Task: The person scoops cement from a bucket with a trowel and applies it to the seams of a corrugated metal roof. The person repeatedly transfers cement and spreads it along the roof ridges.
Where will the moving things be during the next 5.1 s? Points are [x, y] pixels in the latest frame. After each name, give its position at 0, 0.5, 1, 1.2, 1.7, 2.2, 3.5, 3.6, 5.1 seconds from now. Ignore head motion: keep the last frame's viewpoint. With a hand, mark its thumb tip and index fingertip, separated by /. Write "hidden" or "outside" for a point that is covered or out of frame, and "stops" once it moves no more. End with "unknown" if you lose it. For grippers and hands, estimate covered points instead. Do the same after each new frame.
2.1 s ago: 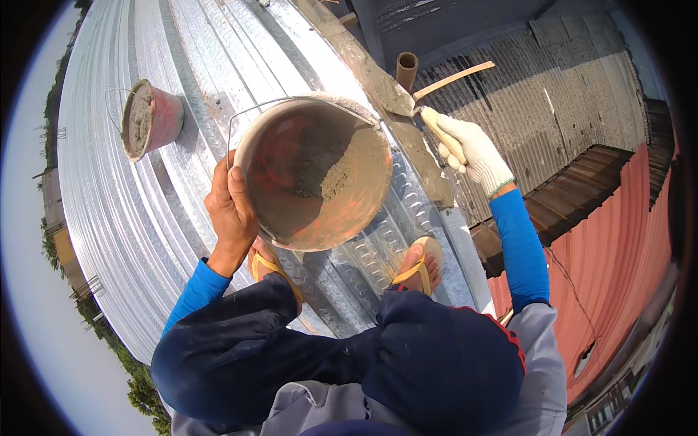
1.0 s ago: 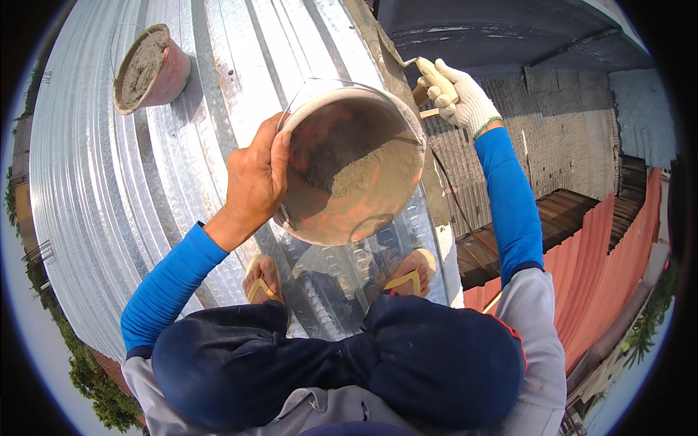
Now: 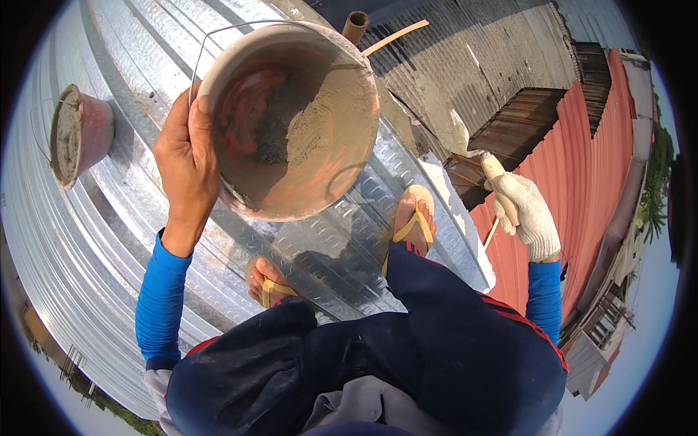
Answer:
cement-coated pink bucket with wire handle: [289, 123] [316, 146] [305, 150] [309, 163] [311, 169] [329, 168] [225, 174] [203, 180] [97, 223]
metal trowel with wooden handle: [469, 150] [410, 163] [370, 123] [388, 145] [377, 181] [359, 208] [284, 173] [251, 175] [71, 138]
left hand: [202, 97]/[203, 80] [254, 103]/[257, 78] [232, 98]/[249, 72] [250, 110]/[261, 81] [248, 128]/[255, 99] [246, 161]/[249, 122] [166, 184]/[174, 165] [149, 198]/[157, 177] [86, 258]/[88, 248]
right hand: [502, 178]/[491, 186] [450, 233]/[455, 192] [409, 179]/[416, 148] [427, 201]/[427, 159] [415, 227]/[415, 196] [389, 256]/[387, 239] [372, 262]/[372, 179] [348, 282]/[348, 182] [83, 132]/[79, 110]

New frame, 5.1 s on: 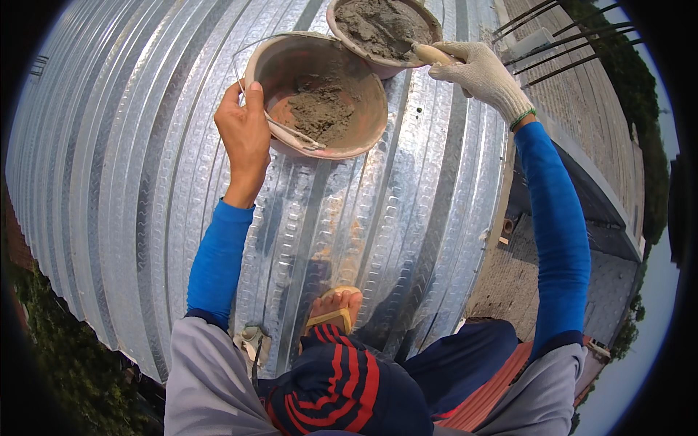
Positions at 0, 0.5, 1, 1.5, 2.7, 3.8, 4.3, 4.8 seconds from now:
cement-coated pink bucket with wire handle: [317, 97] [321, 96] [321, 96] [329, 112] [484, 314] [480, 323] [478, 318] [480, 301]
metal trowel with wooden handle: [408, 44] [414, 54] [421, 55] [418, 102] [485, 329] [498, 329] [463, 337] [463, 342]
left hand: [256, 82]/[260, 79] [263, 80]/[268, 79] [267, 87]/[270, 85] [271, 110]/[272, 100] [494, 291]/[498, 273] [482, 307]/[491, 292] [480, 295]/[485, 277] [495, 266]/[495, 252]
right hand: [432, 74]/[435, 52] [440, 69]/[437, 64] [452, 70]/[441, 70] [453, 153]/[455, 115] [481, 359]/[487, 346] [495, 349]/[502, 334] [465, 363]/[462, 358] [457, 377]/[462, 361]

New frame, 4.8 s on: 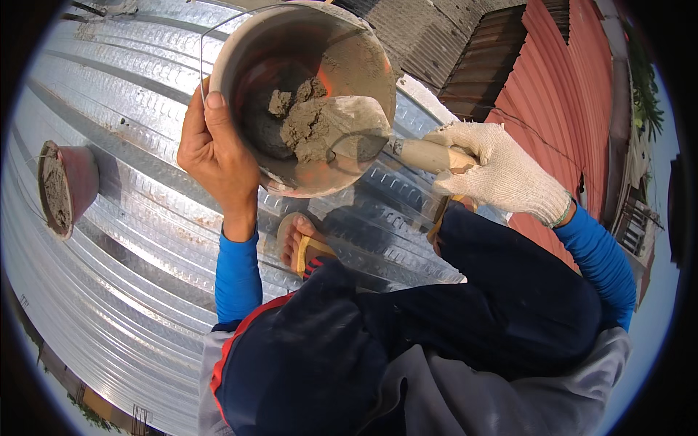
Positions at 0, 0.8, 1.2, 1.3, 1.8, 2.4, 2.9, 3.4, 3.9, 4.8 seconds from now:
cement-coated pink bucket with wire handle: [303, 100] [306, 103] [320, 105] [321, 104] [340, 102] [338, 100] [332, 96] [320, 105] [325, 111] [351, 109]
metal trowel with wooden handle: [384, 140] [384, 109] [361, 75] [367, 111] [419, 85] [445, 66] [425, 74] [333, 87] [384, 133] [412, 122]
left hand: [211, 95]/[213, 76] [218, 109]/[215, 89] [242, 111]/[232, 88] [245, 110]/[235, 86] [298, 108]/[283, 78] [277, 101]/[268, 74] [255, 91]/[244, 70] [228, 109]/[228, 82] [229, 121]/[227, 89] [276, 100]/[263, 71]
right hand: [438, 186]/[429, 148] [448, 150]/[428, 122] [438, 127]/[419, 96] [441, 153]/[417, 123] [475, 146]/[459, 104] [509, 128]/[495, 82] [461, 127]/[469, 83] [405, 142]/[383, 103] [464, 199]/[449, 158] [456, 177]/[450, 136]

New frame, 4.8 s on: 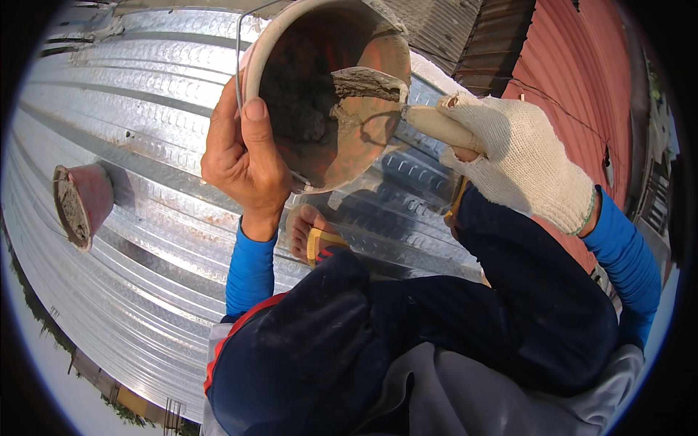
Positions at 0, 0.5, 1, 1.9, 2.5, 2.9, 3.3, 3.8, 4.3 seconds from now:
cement-coated pink bucket with wire handle: [327, 95] [305, 92] [313, 94] [304, 91] [316, 88] [326, 88] [302, 91] [326, 80] [309, 82]
metal trowel with wooden handle: [401, 100] [363, 63] [388, 73] [378, 89] [385, 88] [397, 86] [385, 128] [373, 150] [391, 139]
left hand: [243, 101]/[231, 72] [207, 112]/[204, 84] [233, 115]/[224, 85] [209, 109]/[205, 82] [225, 98]/[220, 68] [239, 92]/[233, 64] [202, 101]/[201, 76] [237, 84]/[227, 59] [207, 87]/[199, 72]
right hand: [459, 157]/[446, 112] [433, 125]/[414, 76] [469, 136]/[446, 98] [439, 137]/[429, 107] [450, 128]/[428, 93] [453, 126]/[431, 95] [449, 176]/[437, 133] [435, 205]/[411, 153] [437, 181]/[415, 158]

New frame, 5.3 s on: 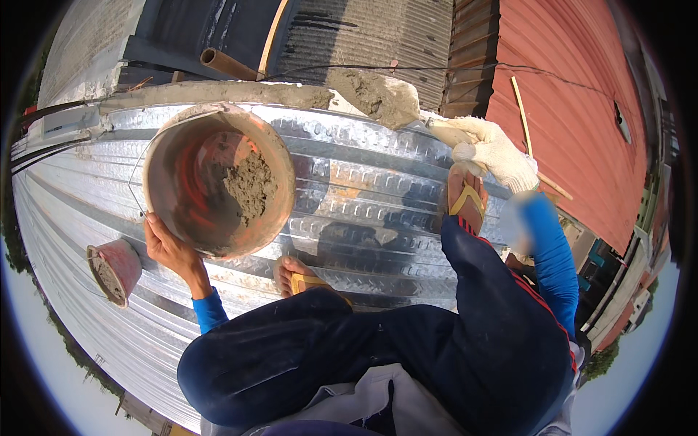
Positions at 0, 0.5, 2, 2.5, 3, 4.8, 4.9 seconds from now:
cement-coated pink bucket with wire handle: [218, 182] [218, 182] [239, 183] [232, 182] [232, 181] [230, 173] [230, 174]
metal trowel with wooden handle: [412, 112] [406, 110] [324, 155] [323, 176] [300, 204] [379, 168] [393, 161]
left hand: [148, 216]/[168, 216] [146, 214]/[165, 212] [193, 203]/[185, 183] [177, 201]/[173, 179] [172, 207]/[168, 185] [155, 208]/[160, 184] [153, 208]/[159, 187]
right hand: [450, 146]/[442, 119] [444, 140]/[438, 111] [386, 187]/[365, 148] [392, 204]/[368, 172] [350, 234]/[337, 201] [445, 210]/[429, 180] [454, 201]/[437, 171]

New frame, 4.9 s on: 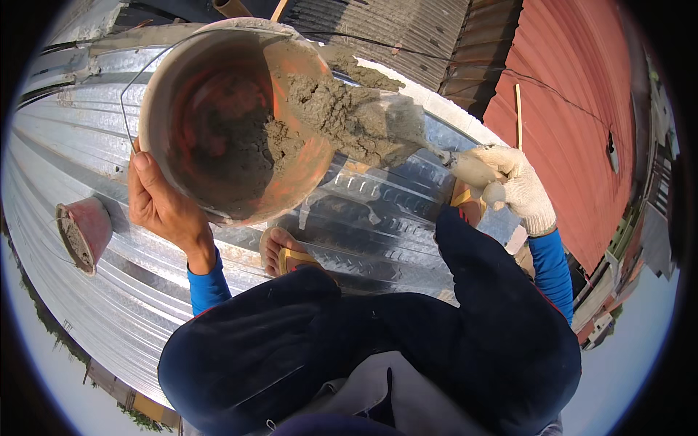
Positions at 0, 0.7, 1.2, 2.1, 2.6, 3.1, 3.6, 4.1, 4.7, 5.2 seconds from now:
metal trowel with wooden handle: [417, 138] [470, 122] [480, 124] [478, 124] [468, 113] [466, 108] [438, 98] [441, 86] [426, 80] [456, 102]
left hand: [137, 156]/[146, 130] [128, 164]/[132, 142] stops
right hand: [474, 191]/[459, 158] [496, 162]/[499, 137] [496, 176]/[502, 151] [499, 176]/[505, 149] [498, 150]/[496, 128] [504, 147]/[500, 130] [479, 121]/[473, 106] [489, 103]/[479, 100] [476, 93]/[468, 87] [499, 115]/[493, 112]

